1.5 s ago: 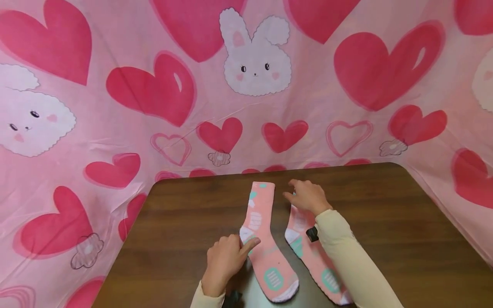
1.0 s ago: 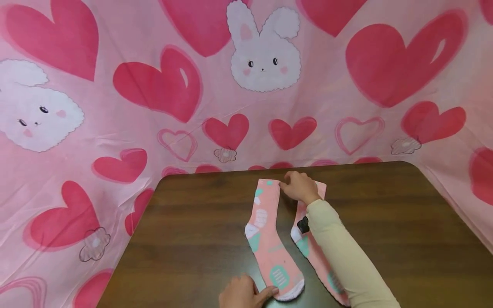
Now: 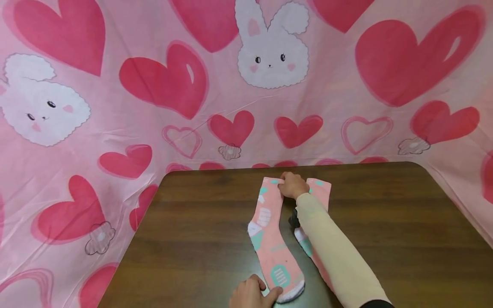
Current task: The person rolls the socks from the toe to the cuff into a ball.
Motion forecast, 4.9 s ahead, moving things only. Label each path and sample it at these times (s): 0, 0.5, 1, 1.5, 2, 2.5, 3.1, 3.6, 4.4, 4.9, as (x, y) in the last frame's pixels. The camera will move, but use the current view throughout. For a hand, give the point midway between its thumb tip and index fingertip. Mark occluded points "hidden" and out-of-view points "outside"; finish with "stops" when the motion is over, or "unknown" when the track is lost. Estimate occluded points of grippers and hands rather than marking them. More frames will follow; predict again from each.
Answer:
pink sock with mint and white pattern: (269, 238) (269, 238) (271, 235) (279, 231) (296, 231) (319, 233) (322, 234) stops
left hand: (273, 294) (270, 288) (276, 283) (284, 278) (304, 278) (329, 282) (337, 284) (336, 285) (339, 284) (343, 288)
right hand: (280, 182) (281, 182) (281, 178) (286, 169) (303, 167) (323, 166) (326, 168) (326, 174) (328, 179) (327, 182)

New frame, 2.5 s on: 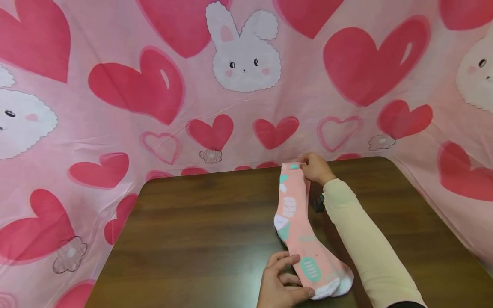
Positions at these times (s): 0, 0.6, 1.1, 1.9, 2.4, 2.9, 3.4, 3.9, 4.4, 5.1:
pink sock with mint and white pattern: (317, 246) (317, 246) (317, 246) (317, 246) (317, 246) (317, 246) (317, 246) (317, 246) (311, 226) (316, 225)
left hand: (309, 276) (316, 276) (315, 278) (318, 277) (322, 280) (322, 281) (329, 286) (338, 295) (335, 289) (334, 277)
right hand: (301, 165) (304, 167) (305, 172) (306, 177) (305, 180) (305, 179) (315, 177) (346, 253) (351, 275) (346, 273)

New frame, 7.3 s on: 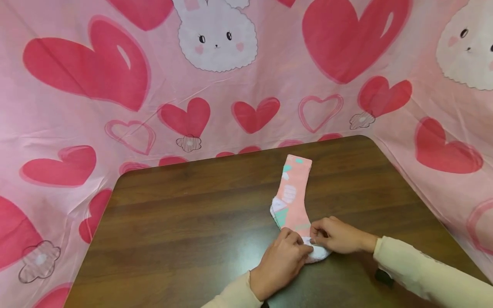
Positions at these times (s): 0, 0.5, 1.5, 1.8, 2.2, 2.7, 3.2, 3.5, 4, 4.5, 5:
pink sock with mint and white pattern: (293, 212) (293, 212) (292, 211) (292, 209) (293, 206) (293, 204) (292, 203) (293, 203) (293, 203) (294, 202) (297, 204)
pink sock with mint and white pattern: (292, 214) (292, 213) (291, 213) (291, 211) (292, 208) (292, 205) (291, 205) (293, 205) (293, 204) (294, 204) (297, 206)
left hand: (312, 257) (306, 263) (302, 261) (303, 254) (298, 242) (299, 244) (295, 251) (299, 255) (296, 244) (293, 245) (293, 238)
right hand: (314, 246) (312, 247) (318, 255) (314, 247) (306, 234) (306, 229) (313, 246) (310, 247) (309, 245) (307, 241) (301, 234)

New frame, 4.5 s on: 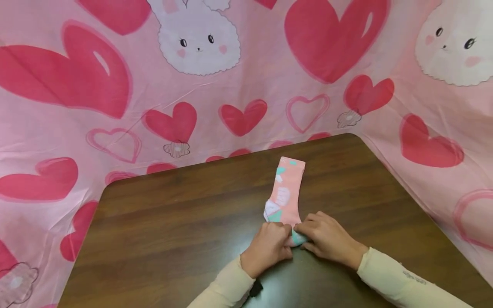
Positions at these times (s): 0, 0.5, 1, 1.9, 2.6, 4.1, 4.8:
left hand: (285, 247) (285, 240) (280, 229) (282, 239) (283, 243) (279, 240) (280, 237)
right hand: (299, 242) (293, 235) (290, 224) (291, 238) (294, 243) (294, 232) (295, 241)

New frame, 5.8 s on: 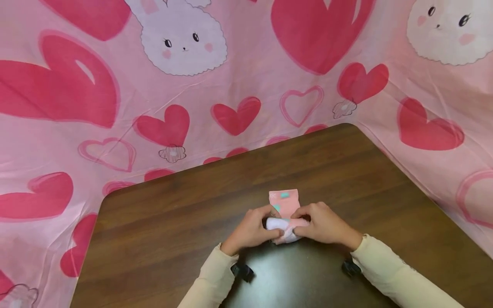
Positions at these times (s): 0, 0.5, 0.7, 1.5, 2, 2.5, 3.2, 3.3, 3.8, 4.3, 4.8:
pink sock with mint and white pattern: (286, 220) (287, 225) (288, 223) (289, 221) (289, 223) (291, 235) (297, 234) (295, 234) (294, 232) (291, 237) (284, 226)
pink sock with mint and white pattern: (286, 223) (287, 227) (288, 226) (289, 225) (289, 227) (291, 235) (297, 234) (295, 234) (294, 232) (291, 237) (284, 226)
left hand: (281, 230) (282, 226) (282, 231) (283, 243) (285, 237) (286, 234) (292, 236) (294, 238) (288, 235) (287, 243) (288, 231)
right hand: (294, 230) (297, 226) (297, 231) (300, 243) (301, 237) (296, 238) (300, 235) (301, 237) (299, 239) (294, 241) (295, 210)

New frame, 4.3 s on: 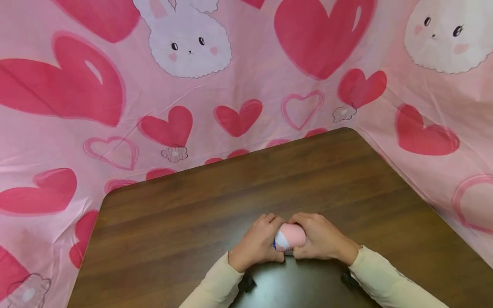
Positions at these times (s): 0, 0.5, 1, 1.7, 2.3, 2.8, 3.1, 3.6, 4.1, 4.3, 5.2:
pink sock with mint and white pattern: (290, 237) (283, 225) (282, 216) (284, 211) (288, 204) (288, 204) (286, 206) (289, 206) (288, 207) (287, 208) (284, 231)
pink sock with mint and white pattern: (290, 237) (283, 225) (282, 216) (284, 211) (288, 204) (288, 204) (286, 206) (289, 206) (288, 207) (287, 208) (284, 231)
left hand: (285, 243) (287, 230) (287, 220) (283, 215) (280, 211) (276, 208) (277, 212) (284, 217) (283, 216) (283, 214) (287, 217)
right hand: (292, 241) (294, 210) (293, 203) (287, 211) (291, 208) (290, 209) (289, 211) (292, 210) (290, 212) (288, 213) (288, 238)

